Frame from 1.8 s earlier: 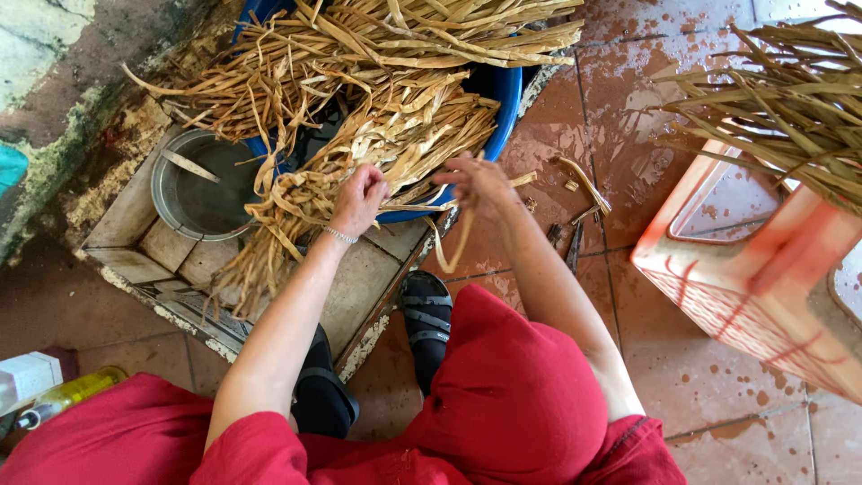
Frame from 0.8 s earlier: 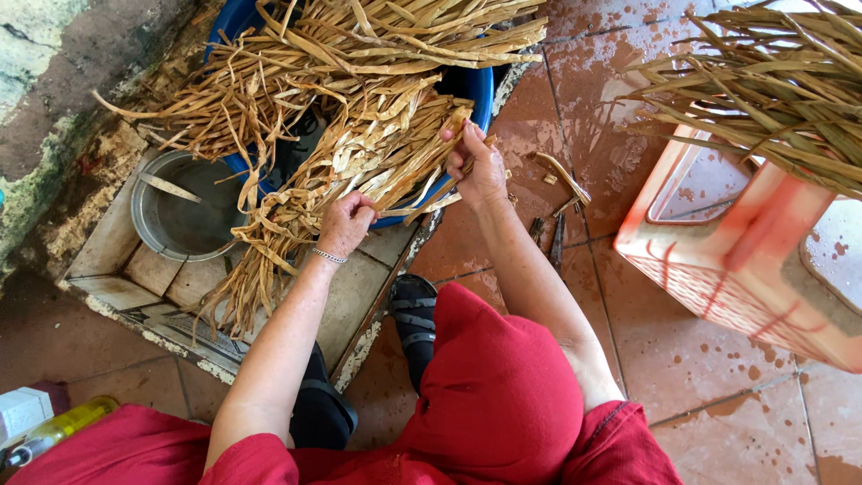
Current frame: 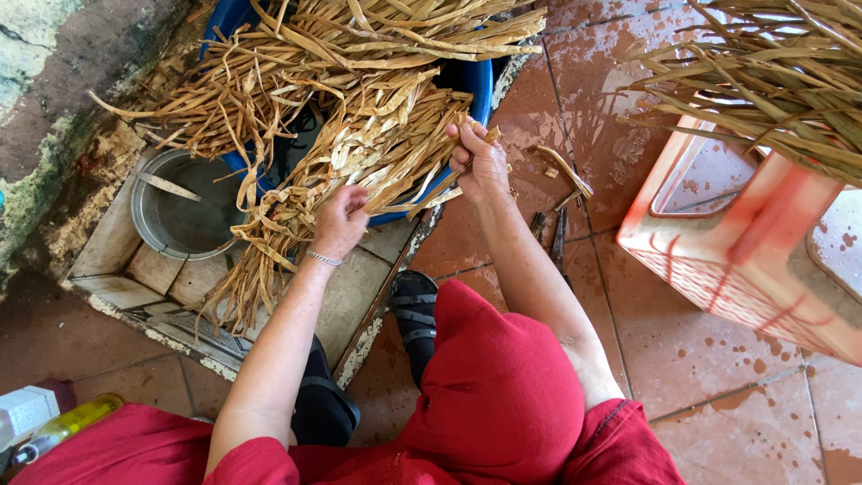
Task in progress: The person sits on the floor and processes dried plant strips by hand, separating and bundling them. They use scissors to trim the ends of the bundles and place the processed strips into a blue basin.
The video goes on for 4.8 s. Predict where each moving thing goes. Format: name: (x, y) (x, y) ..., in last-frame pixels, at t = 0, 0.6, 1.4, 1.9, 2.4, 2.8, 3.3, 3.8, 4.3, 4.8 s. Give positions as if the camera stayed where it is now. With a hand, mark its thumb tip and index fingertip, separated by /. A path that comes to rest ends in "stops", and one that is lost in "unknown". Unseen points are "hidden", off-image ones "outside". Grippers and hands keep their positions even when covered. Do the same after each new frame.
large bundle of pale dried plant strips: (343, 168) (343, 168) (343, 168) (337, 180) (319, 184) (319, 184) (328, 182) (297, 159) (293, 181) (297, 179)
small handful of dried plant strips: (461, 155) (460, 156) (475, 185) (474, 184) (464, 172) (476, 172) (592, 121) (614, 125) (570, 149) (499, 175)
left hand: (368, 208)/(367, 192) (421, 161)/(424, 155) (418, 171)/(421, 162) (264, 114)/(266, 115) (351, 172)/(345, 156) (444, 188)/(441, 194) (314, 250)/(294, 230) (250, 182)/(260, 167) (260, 216)/(263, 191) (369, 179)/(366, 185)
right hand: (466, 122)/(464, 117) (464, 127)/(468, 120) (492, 170)/(494, 157) (513, 144)/(507, 147) (495, 123)/(481, 122) (506, 118)/(498, 126) (686, 64)/(673, 64) (795, 75)/(745, 102) (688, 62)/(667, 54) (481, 123)/(480, 119)

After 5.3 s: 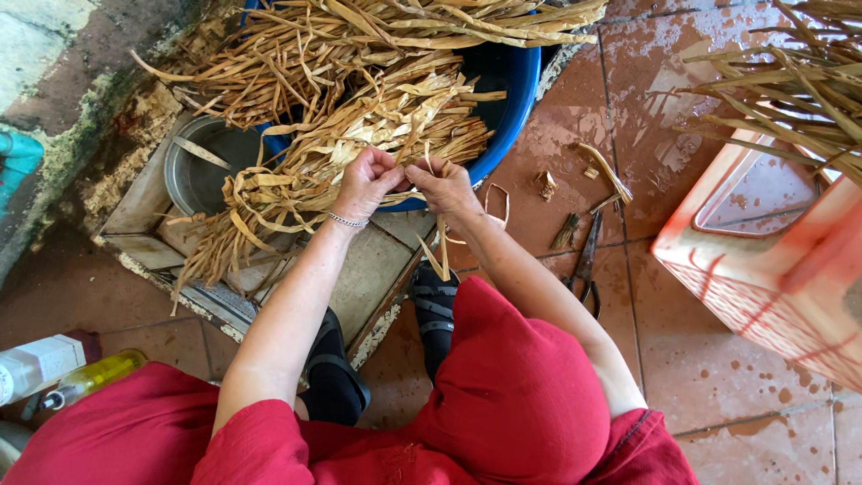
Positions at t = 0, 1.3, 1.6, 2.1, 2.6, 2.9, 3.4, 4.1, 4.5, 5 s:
large bundle of pale dried plant strips: (330, 155) (336, 166) (335, 163) (341, 159) (341, 159) (362, 157) (356, 160) (368, 155) (387, 156) (387, 159)
small handful of dried plant strips: (439, 216) (539, 143) (657, 109) (576, 152) (485, 148) (537, 147) (565, 141) (466, 169) (472, 181) (476, 176)
left hand: (402, 169)/(393, 163) (321, 195)/(324, 199) (336, 191)/(335, 190) (410, 161)/(408, 163) (396, 177)/(396, 178) (355, 201)/(359, 180) (319, 206)/(278, 172) (338, 190)/(324, 174) (345, 190)/(347, 184) (375, 210)/(371, 195)
right hand: (413, 170)/(413, 169) (596, 115)/(584, 122) (712, 101)/(715, 95) (568, 102)/(575, 110) (473, 126)/(470, 128) (554, 112)/(551, 116) (576, 94)/(572, 93) (435, 156)/(433, 156) (388, 181)/(395, 166) (403, 187)/(401, 175)

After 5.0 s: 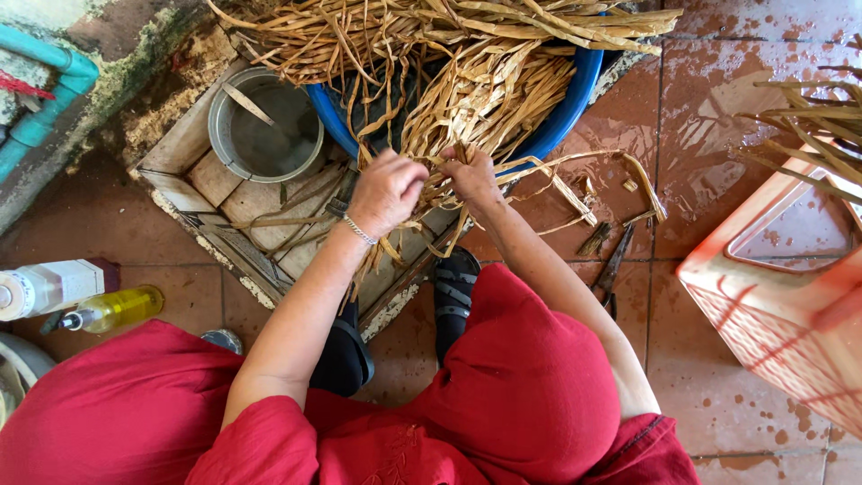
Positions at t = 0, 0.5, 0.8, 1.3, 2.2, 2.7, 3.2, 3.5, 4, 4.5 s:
small handful of dried plant strips: (519, 167) (520, 164) (511, 175) (510, 175) (522, 176) (516, 179) (506, 181) stops
left hand: (417, 183)/(417, 167) (397, 183)/(397, 175) (407, 176)/(405, 163) (405, 185)/(412, 154) (406, 176)/(414, 149) (404, 172)/(421, 155) (408, 173)/(399, 187) (381, 162)/(381, 170) (408, 184)/(403, 192) (414, 205)/(406, 209)
right hand: (445, 167)/(445, 155) (460, 159)/(468, 145) (423, 176)/(424, 162) (411, 185)/(419, 164) (424, 181)/(426, 168) (421, 181)/(429, 162) (408, 199)/(410, 185) (412, 194)/(415, 188) (410, 199)/(414, 194) (418, 195)/(420, 191)

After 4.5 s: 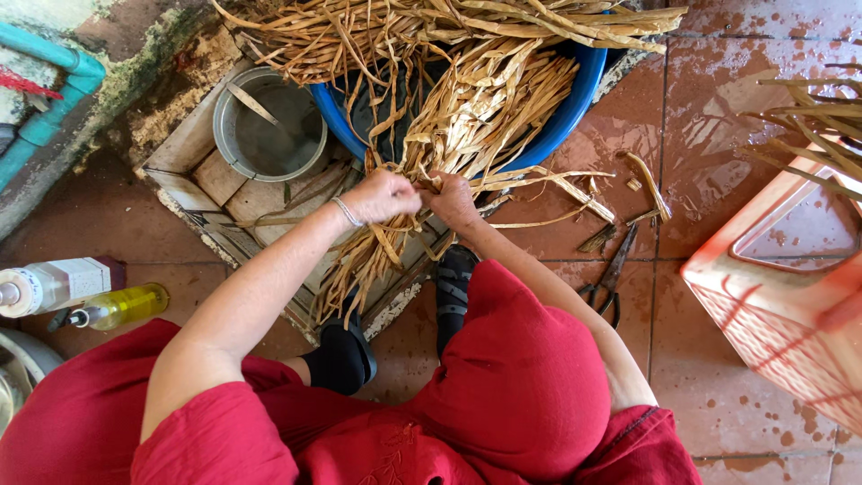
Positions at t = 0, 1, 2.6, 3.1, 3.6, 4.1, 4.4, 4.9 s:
large bundle of pale dried plant strips: (438, 141) (430, 144) (408, 101) (444, 63) (498, 6) (462, 104) (477, 129) (430, 70)
small handful of dried plant strips: (505, 182) (508, 182) (475, 234) (538, 216) (645, 230) (608, 219) (592, 215) (605, 214)
left hand: (414, 202)/(406, 207) (378, 178)/(363, 181) (351, 131)/(345, 83) unknown
right hand: (418, 192)/(420, 188) (419, 194)/(418, 187) (472, 231)/(471, 225) (533, 161)/(525, 166) (695, 169)/(673, 170) (642, 167)/(626, 174) (614, 169)/(601, 174) (637, 162)/(624, 169)

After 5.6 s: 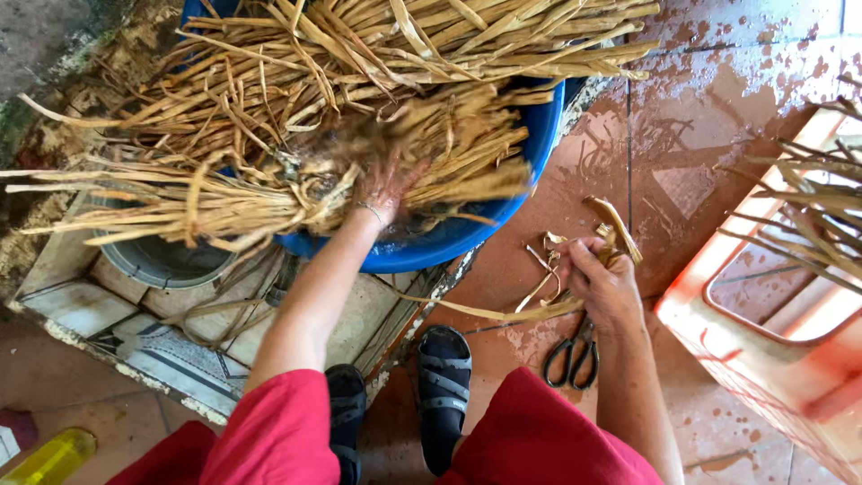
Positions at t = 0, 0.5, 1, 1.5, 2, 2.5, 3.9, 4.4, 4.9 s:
large bundle of pale dried plant strips: (330, 182) (296, 181) (278, 194) (270, 198) (276, 194) (258, 209) stops
small handful of dried plant strips: (559, 307) (561, 311) (564, 317) (566, 323) (589, 313) (551, 300) hidden hidden outside
left hand: (404, 202)/(410, 149) (390, 192)/(348, 176) (410, 225)/(404, 142) (381, 183)/(364, 181) (365, 174)/(351, 163) (411, 176)/(409, 174) (407, 450)/(393, 452) (348, 317)/(354, 313) (361, 203)/(364, 186)
right hand: (577, 248)/(565, 253) (583, 252)/(570, 255) (575, 258)/(563, 261) (582, 262)/(571, 267) (644, 249)/(631, 243) (573, 234)/(563, 232) unknown

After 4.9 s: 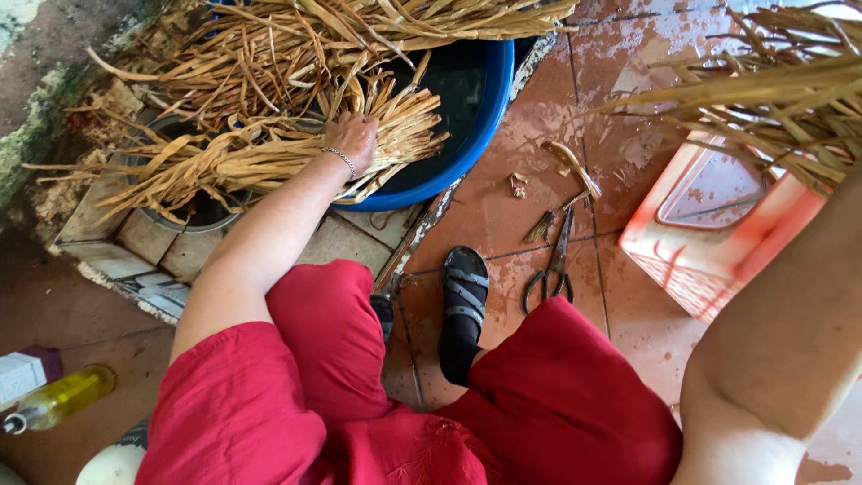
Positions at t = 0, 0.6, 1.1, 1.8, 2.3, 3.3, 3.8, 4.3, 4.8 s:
small handful of dried plant strips: (741, 92) (567, 127) (544, 86) (630, 62) (533, 96) (683, 115) (659, 111) (589, 118) (472, 152)
left hand: (367, 146)/(370, 133) (403, 108)/(400, 104) (504, 73)/(501, 76) (538, 97)/(531, 128) (527, 71)/(531, 72) (457, 195)/(442, 199) (360, 191)/(363, 191) (379, 148)/(382, 145) (389, 125)/(389, 113)
right hand: outside (539, 70)/(541, 94) (533, 36)/(524, 38) outside (561, 22)/(544, 20) (839, 73)/(834, 60) (794, 26)/(763, 36) (616, 24)/(618, 35) (454, 79)/(451, 77)

